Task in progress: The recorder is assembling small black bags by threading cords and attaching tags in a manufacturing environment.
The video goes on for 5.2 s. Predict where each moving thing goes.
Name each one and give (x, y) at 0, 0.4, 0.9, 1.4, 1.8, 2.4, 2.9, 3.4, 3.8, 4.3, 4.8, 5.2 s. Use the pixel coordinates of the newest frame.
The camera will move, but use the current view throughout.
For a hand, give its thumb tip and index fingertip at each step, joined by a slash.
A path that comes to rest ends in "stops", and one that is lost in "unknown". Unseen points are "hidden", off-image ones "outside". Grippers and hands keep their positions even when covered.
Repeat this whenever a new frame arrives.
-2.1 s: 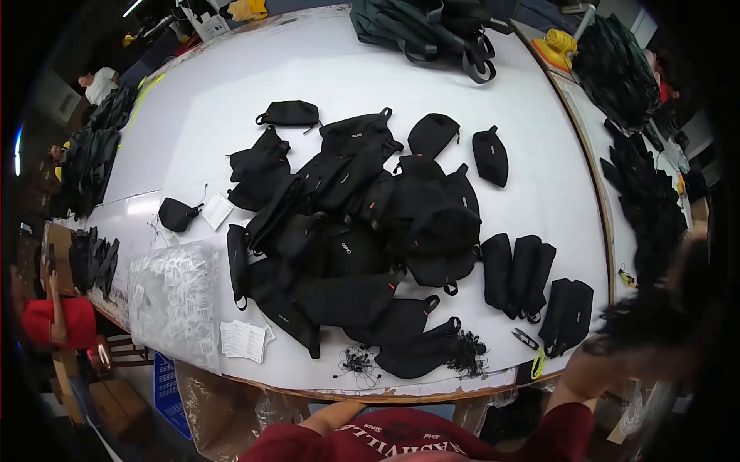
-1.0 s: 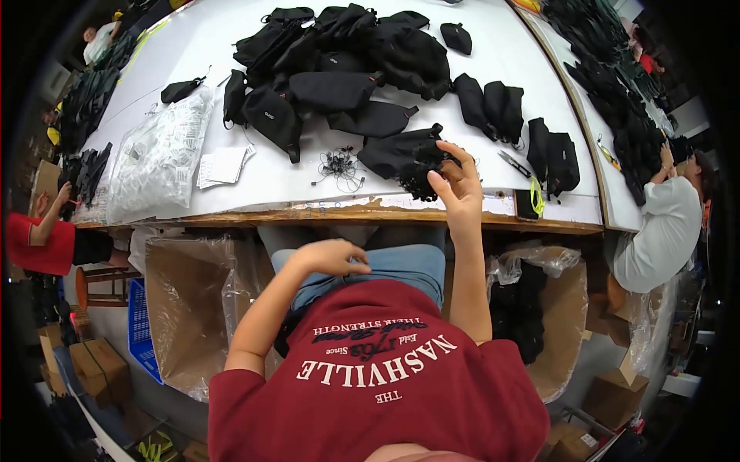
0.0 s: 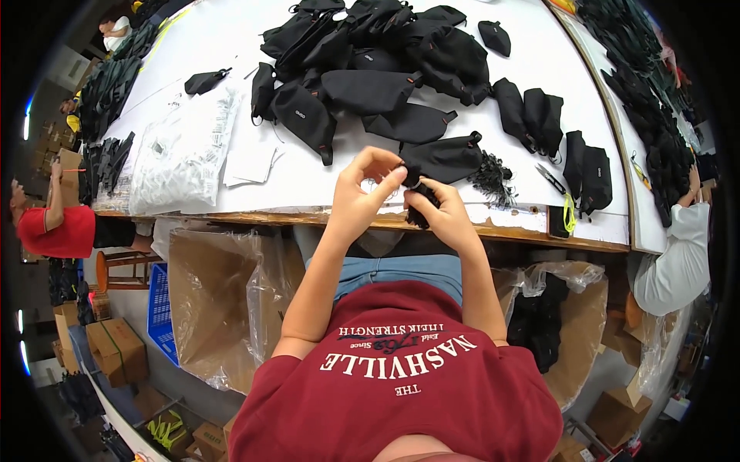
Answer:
bundle of black tag cords: (419, 201) (427, 189) (428, 191) (423, 206) (459, 207) (428, 217) (395, 208) (392, 192) (373, 178) stops
bundle of black tag cords: (493, 179) (493, 179) (493, 179) (493, 179) (493, 179) (493, 179) (493, 179) (493, 179) (493, 179) (493, 179) (496, 182) (435, 196)
left hand: (404, 173)/(397, 169) (417, 187)/(412, 184) (417, 189)/(413, 185) (402, 187)/(397, 182) (351, 247)/(349, 246) (386, 252)/(386, 249) (392, 214)/(390, 208) (388, 198)/(391, 197) (348, 187)/(343, 168) (339, 201)/(338, 190) (351, 202)/(350, 191) (448, 216)/(448, 182)
right hand: (408, 194)/(403, 195) (420, 191)/(423, 196) (421, 199)/(432, 202) (420, 216)/(426, 232) (454, 202)/(461, 223) (420, 224)/(423, 236) (396, 230)/(405, 201) (402, 200)/(407, 199) (402, 179)/(404, 161) (504, 170)/(511, 165) (517, 175)/(521, 178) (460, 189)/(470, 181)

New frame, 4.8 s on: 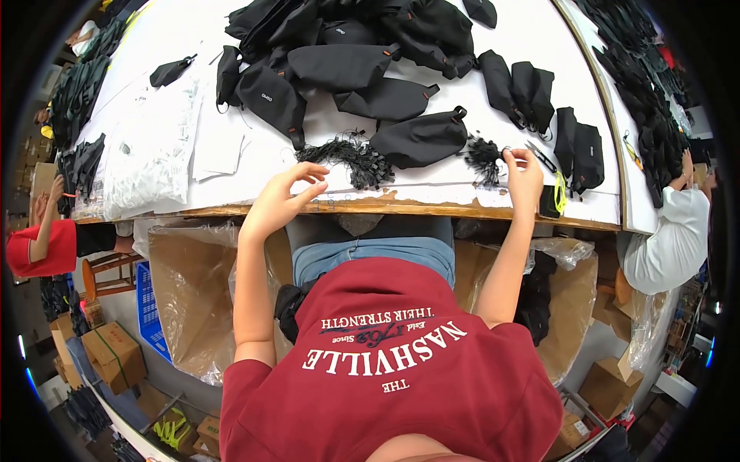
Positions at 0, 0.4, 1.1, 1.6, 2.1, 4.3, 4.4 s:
bundle of black tag cords: (484, 159) (419, 184) (387, 171) (398, 179) (403, 178) (383, 191) (383, 191)
left hand: (326, 187)/(325, 174) (434, 203)/(433, 165) (381, 158)/(375, 157) (384, 177)/(381, 172) (397, 208)/(388, 201) (369, 186)/(364, 182) (368, 186)/(364, 182)
right hand: (506, 151)/(510, 155) (447, 173)/(458, 163) (386, 189)/(389, 193) (388, 184)/(399, 181) (387, 176)/(401, 174) (374, 193)/(385, 191) (373, 193)/(384, 191)

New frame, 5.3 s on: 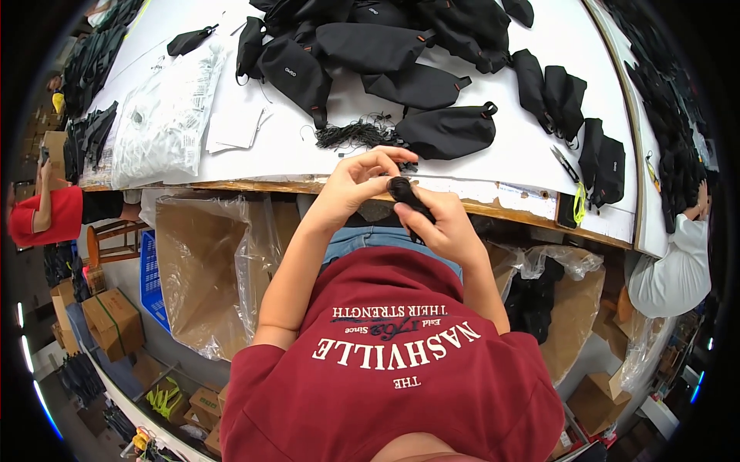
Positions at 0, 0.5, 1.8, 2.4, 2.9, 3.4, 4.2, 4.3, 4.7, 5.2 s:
bundle of black tag cords: (356, 135) (356, 135) (356, 135) (356, 135) (356, 135) (381, 140) (368, 136) (368, 131) (381, 140) (389, 164)
bundle of black tag cords: (407, 199) (444, 176) (384, 188) (386, 193) (381, 177) (365, 146) (359, 137) (363, 132) (379, 142) (392, 174)
left hand: (396, 185)/(395, 185) (359, 204)/(355, 202) (383, 191)/(379, 183) (381, 195)/(386, 189) (382, 184)/(380, 177) (358, 112)/(378, 104) (335, 150)/(333, 115) (338, 148)/(338, 117) (346, 137)/(342, 125) (412, 113)/(410, 108)
right hand: (398, 206)/(403, 213) (442, 163)/(433, 186) (386, 200)/(388, 184) (401, 196)/(399, 199) (406, 178)/(394, 178) (347, 148)/(342, 147) (369, 156)/(350, 149) (390, 160)/(371, 143) (464, 145)/(447, 119) (447, 145)/(445, 108)

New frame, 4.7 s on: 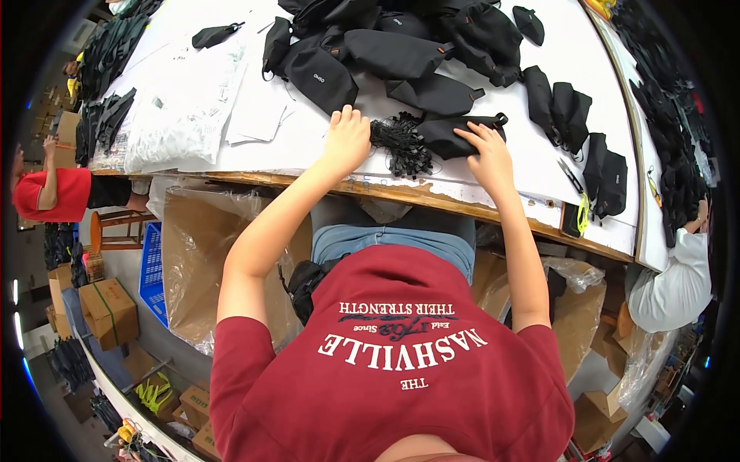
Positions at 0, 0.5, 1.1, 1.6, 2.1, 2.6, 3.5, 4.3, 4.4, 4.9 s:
bundle of black tag cords: (399, 141) (412, 152) (535, 176) (536, 171) (515, 166) stops
bundle of black tag cords: (399, 141) (416, 153) (537, 177) (537, 171) (515, 166) stops
stack of white paper tags: (253, 124) (253, 124) (253, 124) (253, 124) (253, 124) (253, 124) (265, 135) (317, 126) stops
black and white hang tag: hidden hidden hidden hidden hidden hidden hidden (303, 120) (335, 130) (395, 172)
single black tag cord: hidden hidden hidden hidden hidden hidden hidden (464, 161) (446, 159) (414, 164)
left hand: (363, 138)/(361, 126) (433, 114)/(430, 110) (496, 176)/(502, 156) (370, 153)/(372, 145) (351, 150)/(354, 144) (283, 122)/(243, 101) (285, 132)/(243, 102) (323, 135)/(290, 98) (341, 145)/(327, 110) (386, 179)/(392, 160)
right hand: (476, 153)/(461, 127) (459, 153)/(459, 116) (552, 215)/(556, 201) (481, 171)/(486, 168) (505, 145)/(507, 145) (586, 118)/(584, 111) (533, 141)/(525, 148) (477, 161)/(472, 164) (458, 161)/(456, 164) (415, 171)/(420, 172)

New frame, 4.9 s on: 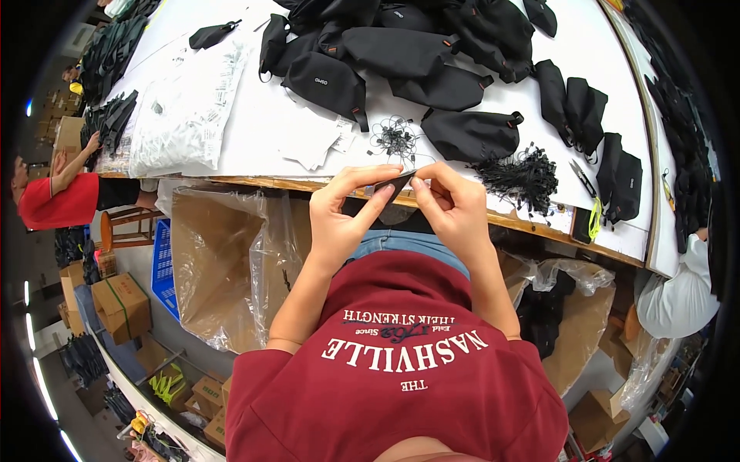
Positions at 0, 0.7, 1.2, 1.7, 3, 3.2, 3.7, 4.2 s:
black and white hang tag: (394, 184) (397, 222) (409, 225) (419, 192) (421, 177) (419, 166) (417, 169) (416, 171)
single black tag cord: (414, 174) (413, 196) (403, 192) (421, 176) (427, 173) (409, 173) stops
left hand: (385, 191)/(391, 172) (397, 204)/(403, 196) (395, 188)/(395, 188) (369, 130)/(361, 130) (366, 160)/(365, 156) (390, 170)/(390, 167) (404, 182)/(403, 177) (401, 180)/(400, 177)
right hand: (416, 183)/(421, 183) (418, 206)/(423, 198) (411, 201)/(410, 205) (422, 178)/(416, 181) (430, 177)/(428, 170) (430, 174)/(427, 167) (419, 175)/(424, 163) (417, 176)/(424, 163)

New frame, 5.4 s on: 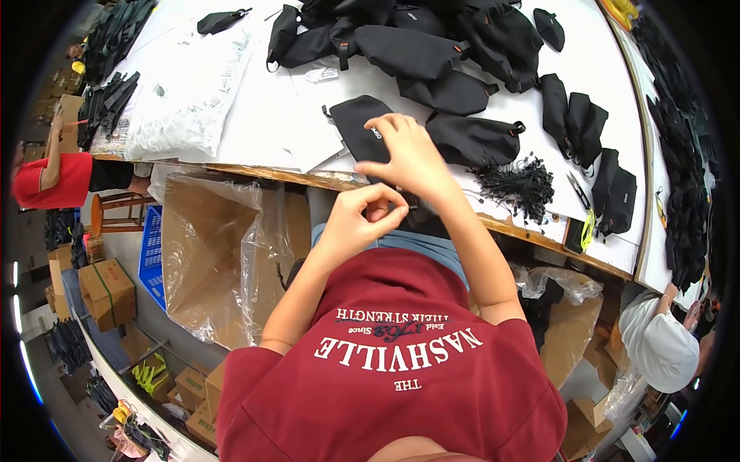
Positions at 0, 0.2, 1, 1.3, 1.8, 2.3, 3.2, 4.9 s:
black zip pouch: (363, 127) (371, 120) (377, 153) (387, 169) (365, 190) (340, 184) (399, 238) (406, 230)
black and white hang tag: hidden hidden (424, 241) (421, 228) (421, 248) (439, 258) (463, 151) hidden
left hand: (401, 212)/(398, 208) (392, 198)/(392, 187) (367, 175)/(376, 159) (365, 197)/(376, 185) (339, 202)/(342, 185) (317, 189)/(316, 177) (374, 243)/(387, 229) (363, 143)/(355, 126)
right hand: (366, 160)/(378, 123) (381, 148)/(389, 126) (413, 171)/(410, 158) (423, 160)/(419, 149) (416, 236)/(404, 199) (424, 261)/(414, 235) (460, 156)/(443, 156) (427, 249)/(440, 241)

